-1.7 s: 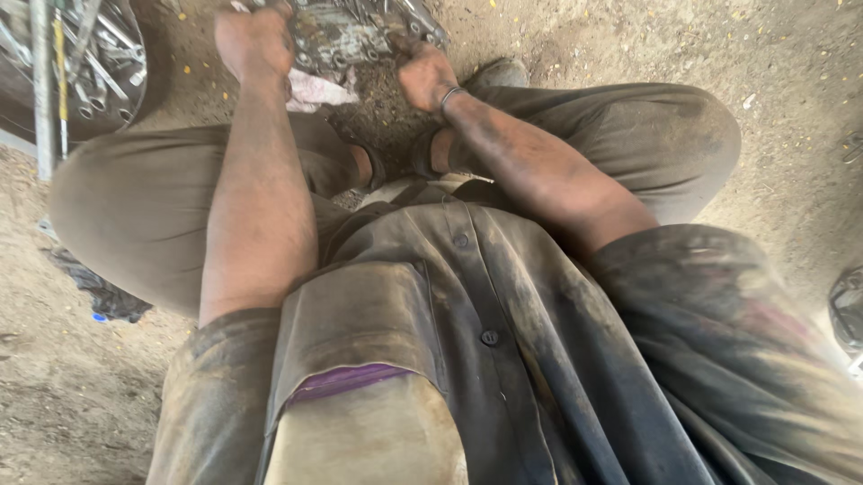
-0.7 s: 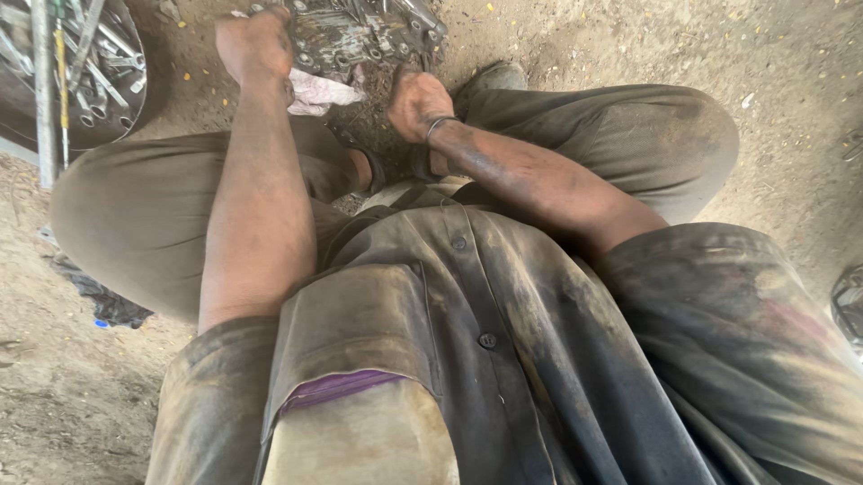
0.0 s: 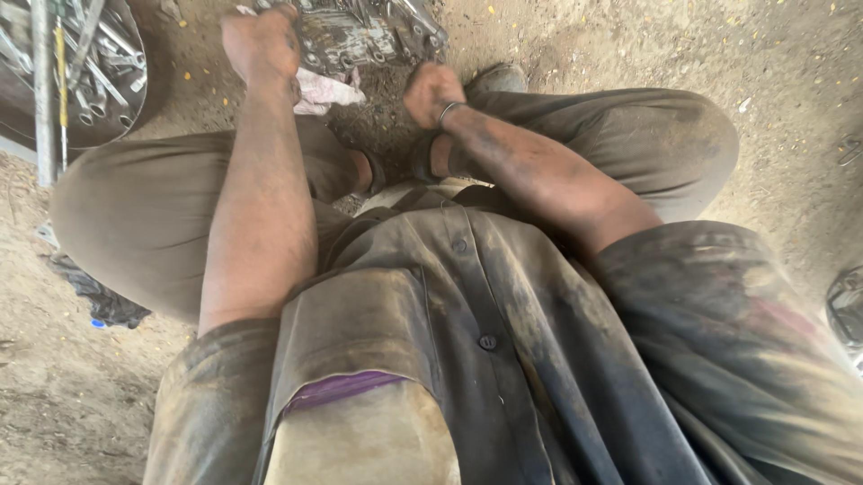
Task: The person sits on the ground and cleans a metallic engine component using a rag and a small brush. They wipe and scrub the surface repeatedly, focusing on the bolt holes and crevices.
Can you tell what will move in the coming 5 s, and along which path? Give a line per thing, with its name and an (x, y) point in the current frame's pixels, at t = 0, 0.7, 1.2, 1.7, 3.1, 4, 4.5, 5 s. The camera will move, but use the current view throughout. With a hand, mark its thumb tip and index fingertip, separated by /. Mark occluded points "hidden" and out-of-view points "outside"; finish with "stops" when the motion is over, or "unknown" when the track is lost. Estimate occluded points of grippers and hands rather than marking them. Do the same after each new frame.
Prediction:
small flat metal cleaning tool: (415, 59) (401, 37) (413, 44) (415, 45) (433, 51) (425, 48) (426, 48) (415, 48)
left hand: (288, 8)/(265, 22) (286, 3)/(256, 5) (280, 5)/(262, 16) (286, 7)/(263, 13) (289, 3)/(267, 9) (282, 9)/(268, 24) (281, 6)/(265, 17) (282, 13)/(266, 25)
right hand: (425, 104)/(432, 99) (431, 107)/(438, 104) (431, 99)/(433, 95) (435, 101)/(436, 100) (433, 101)/(435, 93) (437, 100)/(439, 97) (440, 87)/(443, 82) (441, 75)/(444, 76)

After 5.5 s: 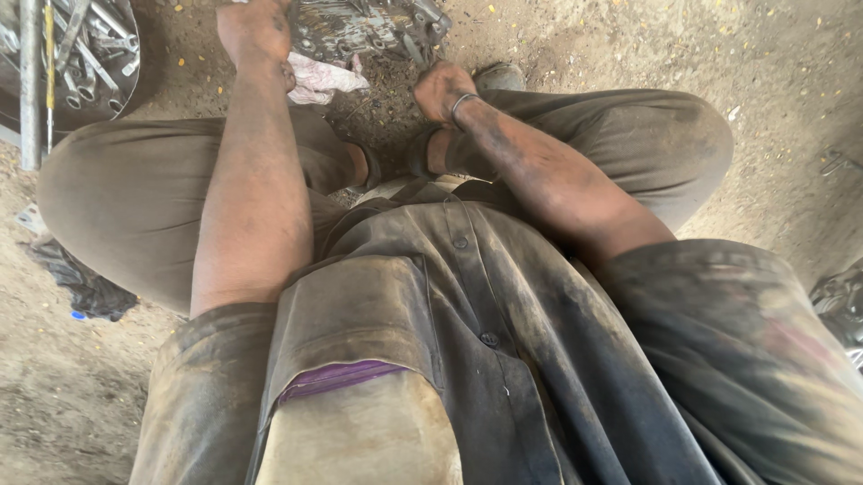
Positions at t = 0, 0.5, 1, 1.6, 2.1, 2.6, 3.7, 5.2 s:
pink-white rag: (322, 79) (327, 79) (331, 78) (333, 80) (334, 81) (331, 77) (303, 79) (313, 76)
small flat metal cleaning tool: (415, 53) (427, 52) (427, 57) (426, 60) (425, 60) (420, 50) (392, 42) (424, 36)
right hand: (446, 105)/(448, 92) (436, 96)/(443, 89) (423, 93)/(429, 90) (422, 90)/(430, 82) (435, 104)/(438, 99) (440, 86)/(452, 89) (427, 76)/(413, 57) (450, 84)/(448, 84)

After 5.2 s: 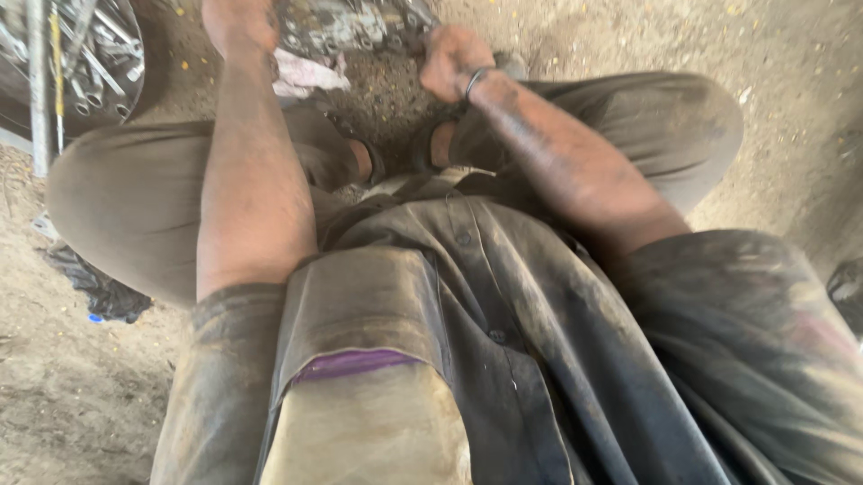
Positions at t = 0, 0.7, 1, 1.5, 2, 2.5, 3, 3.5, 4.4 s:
small flat metal cleaning tool: (415, 30) (400, 35) (388, 34) (380, 23) (390, 25) (387, 26) (396, 21) hidden hidden
left hand: outside/(251, 8) outside/(252, 7) outside/(253, 8) outside outside outside/(277, 0) outside/(276, 4) (287, 5)/(279, 10) (292, 1)/(280, 6)
right hand: (443, 76)/(441, 77) (421, 76)/(411, 57) (418, 72)/(406, 54) (412, 56)/(421, 67) (412, 65)/(421, 64) (413, 72)/(418, 70) (411, 69)/(426, 69) (397, 55)/(402, 50) (414, 44)/(407, 41)

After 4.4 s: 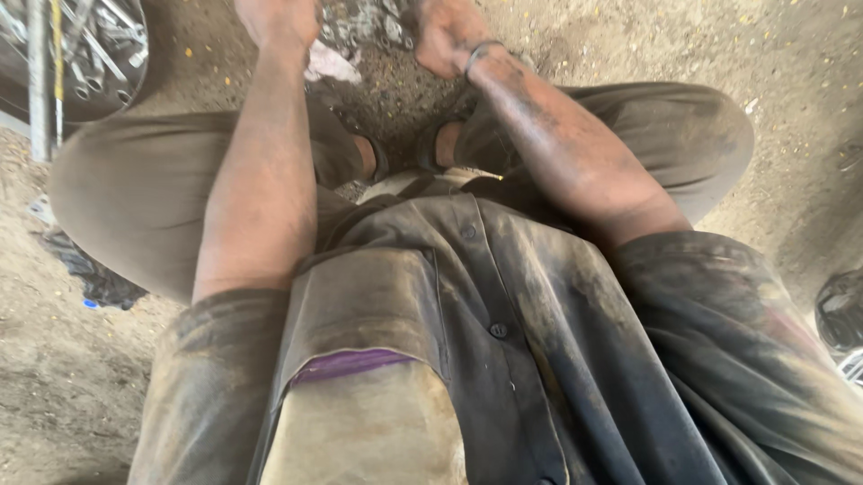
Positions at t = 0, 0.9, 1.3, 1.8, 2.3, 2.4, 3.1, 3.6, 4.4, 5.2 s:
metal engine housing with bolt holes: (364, 19) (431, 5) outside outside outside outside outside outside outside (417, 5)
pink-white rag: (332, 63) (309, 78) (317, 79) (320, 78) (321, 75) (321, 74) (320, 77) (318, 75) (317, 81) (340, 100)
left hand: outside outside outside outside/(281, 1) outside outside outside outside/(278, 2) outside/(278, 5) (330, 30)/(344, 50)
right hand: (430, 38)/(423, 35) (438, 55)/(441, 51) (441, 51)/(442, 46) (455, 45)/(441, 39) (433, 52)/(411, 31) (429, 45)/(411, 20) (424, 39)/(411, 25) (429, 48)/(414, 26) (419, 33)/(405, 15) outside

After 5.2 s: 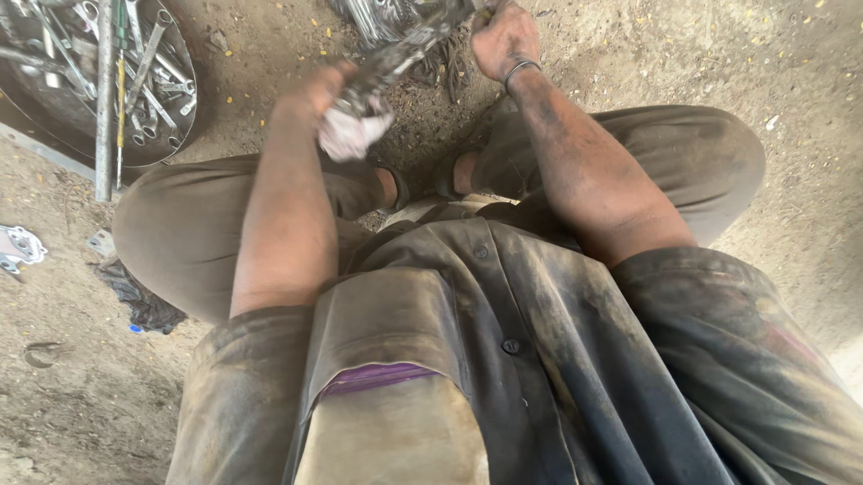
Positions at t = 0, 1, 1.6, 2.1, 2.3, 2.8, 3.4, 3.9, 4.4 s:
metal engine housing with bolt holes: (409, 51) (492, 30) (506, 6) (584, 33) (584, 33) (584, 33) (584, 33) outside outside
pink-white rag: (353, 131) (451, 139) (418, 118) outside outside outside outside outside outside
left hand: (344, 68)/(357, 86) (488, 67)/(483, 103) (434, 91)/(410, 69) outside (377, 1)/(387, 0) outside outside outside outside
right hand: (484, 25)/(485, 26) (482, 2)/outside outside (407, 33)/(417, 18) (384, 80)/(383, 60) (411, 50)/(396, 44) outside/(462, 3) (492, 13)/(494, 19) (482, 34)/(482, 25)

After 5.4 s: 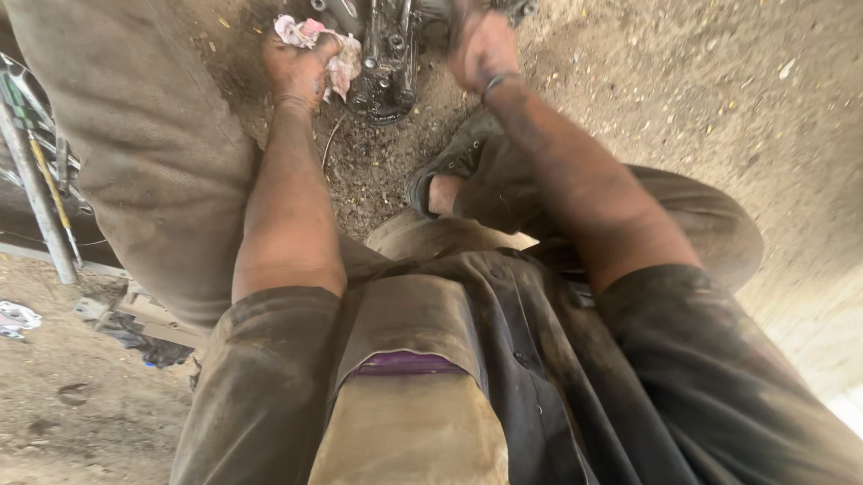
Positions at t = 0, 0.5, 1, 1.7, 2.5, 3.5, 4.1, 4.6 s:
metal engine housing with bolt holes: (458, 7) (458, 7) (458, 7) (458, 7) (458, 7) (458, 7) outside hidden
pink-white rag: (326, 48) (324, 48) (321, 36) (321, 45) (343, 54) (349, 65) (356, 88) (356, 91)
small flat metal cleaning tool: (440, 12) (423, 19) (425, 9) (431, 5) hidden hidden hidden hidden
left hand: (335, 42)/(315, 23) (334, 37)/(319, 21) (329, 38)/(310, 16) (333, 44)/(317, 22) (344, 38)/(333, 28) (365, 58)/(344, 37) (368, 80)/(349, 69) (357, 79)/(350, 77)
right hand: (466, 46)/(468, 39) (463, 33)/(464, 46) (464, 40)/(460, 16) (466, 42)/(468, 30) (429, 49)/(447, 62) outside outside (459, 72)/(442, 65)

